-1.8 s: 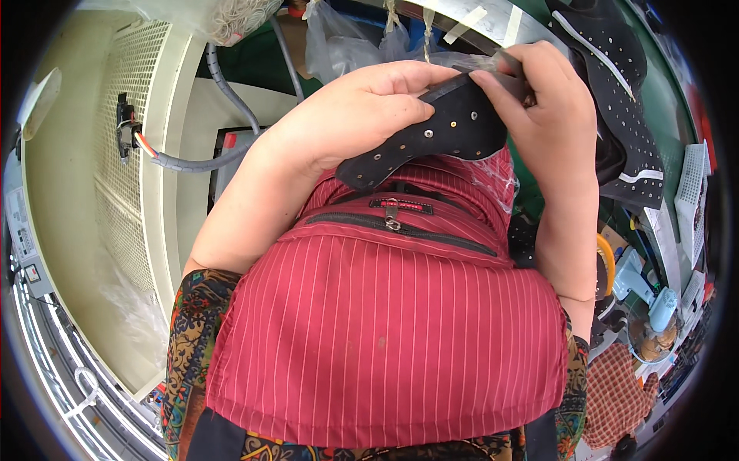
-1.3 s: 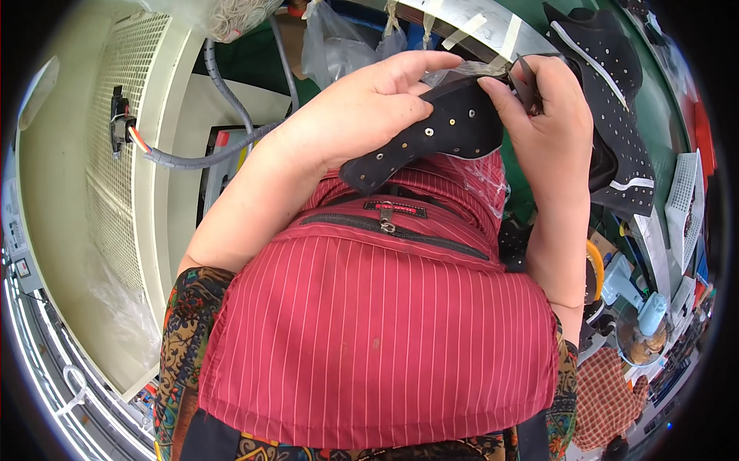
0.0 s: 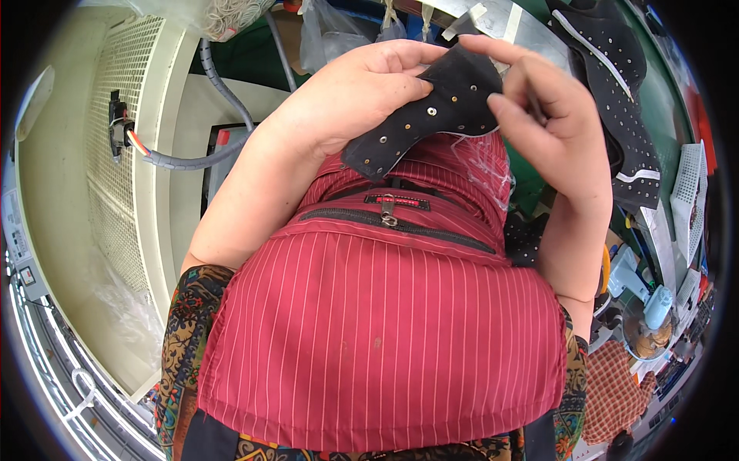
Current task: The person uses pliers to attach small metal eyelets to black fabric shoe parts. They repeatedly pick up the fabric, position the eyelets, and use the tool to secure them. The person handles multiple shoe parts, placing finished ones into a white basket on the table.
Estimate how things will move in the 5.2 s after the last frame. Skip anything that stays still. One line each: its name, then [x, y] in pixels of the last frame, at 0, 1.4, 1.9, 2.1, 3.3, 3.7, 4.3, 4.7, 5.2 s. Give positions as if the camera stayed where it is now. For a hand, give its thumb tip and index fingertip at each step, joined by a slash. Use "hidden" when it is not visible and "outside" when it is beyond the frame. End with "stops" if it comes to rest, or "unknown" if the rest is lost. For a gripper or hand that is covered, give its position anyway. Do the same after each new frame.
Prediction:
black studded fabric shoe part: [433, 109] [425, 122] [446, 108] [447, 108] [424, 88] [433, 89] [404, 111] [401, 85] [611, 19]
small metal thread snips: [535, 106] [515, 79] [558, 71] [557, 68] [482, 93] [480, 77] [538, 91] [601, 134] [608, 234]
left hand: [439, 87]/[459, 63] [454, 94]/[457, 79] [451, 89]/[463, 68] [450, 92]/[462, 68] [428, 72]/[426, 61] [437, 82]/[436, 68] [426, 114]/[429, 94] [330, 30]/[339, 18] unknown
right hand: [499, 101]/[519, 108] [480, 88]/[481, 50] [510, 70]/[517, 32] [508, 67]/[516, 29] [491, 109]/[476, 99] [486, 97]/[475, 90] [489, 91]/[499, 77] [555, 116]/[574, 90] [621, 216]/[623, 215]

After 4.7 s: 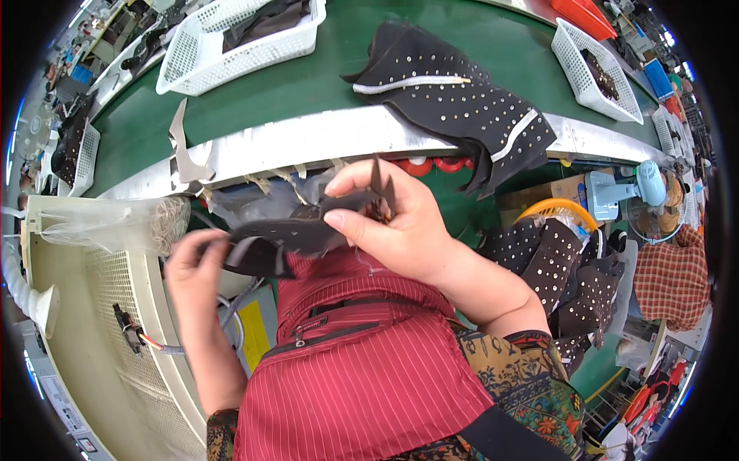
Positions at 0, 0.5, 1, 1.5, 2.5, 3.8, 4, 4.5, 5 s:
black studded fabric shoe part: [294, 234] [399, 36] [454, 93] [454, 93] [454, 93] hidden hidden hidden hidden
small metal thread snips: [381, 190] [527, 205] [460, 228] [327, 132] [337, 135] hidden hidden hidden hidden
gray curved fabric strip: [185, 150] [185, 150] [185, 150] [185, 150] [186, 148] [155, 377] [153, 390] stops
gray curved fabric strip: hidden hidden hidden hidden hidden [109, 322] [109, 372] [149, 399] [171, 398]
left hand: [219, 241]/[218, 231] [547, 108]/[594, 71] [279, 243]/[271, 219] [198, 218]/[191, 207] [186, 157]/[186, 157] [162, 409]/[160, 408] [126, 401]/[113, 377] [173, 433]/[169, 423] [194, 419]/[179, 417]
right hand: [334, 219]/[332, 191] [525, 181]/[528, 178] [437, 225]/[440, 223] [330, 139]/[321, 118] [336, 144]/[332, 117] [83, 345]/[86, 338] [90, 391]/[89, 380] [119, 373]/[120, 368] [132, 321]/[119, 307]

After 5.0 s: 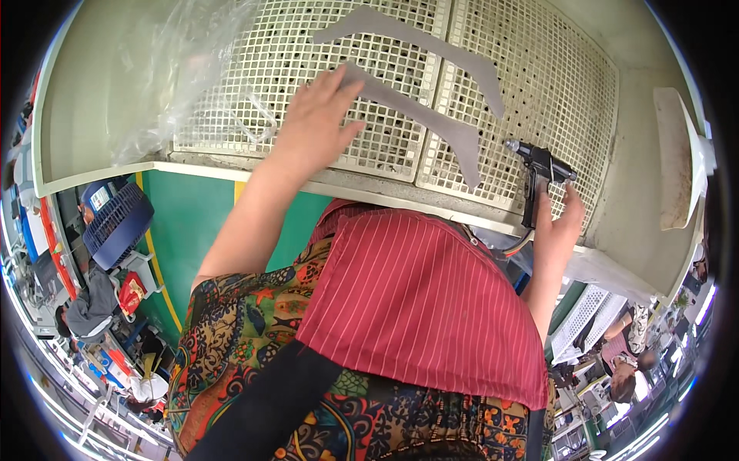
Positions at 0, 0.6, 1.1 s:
gray curved fabric strip: [413, 109] [403, 101] [394, 97]
black glue spray gun: [540, 165] [558, 146] [478, 22]
left hand: [354, 119]/[356, 77] [348, 123]/[338, 90] [342, 140]/[332, 108]
right hand: [550, 195]/[571, 186] [544, 180]/[532, 156] [455, 59]/[463, 39]

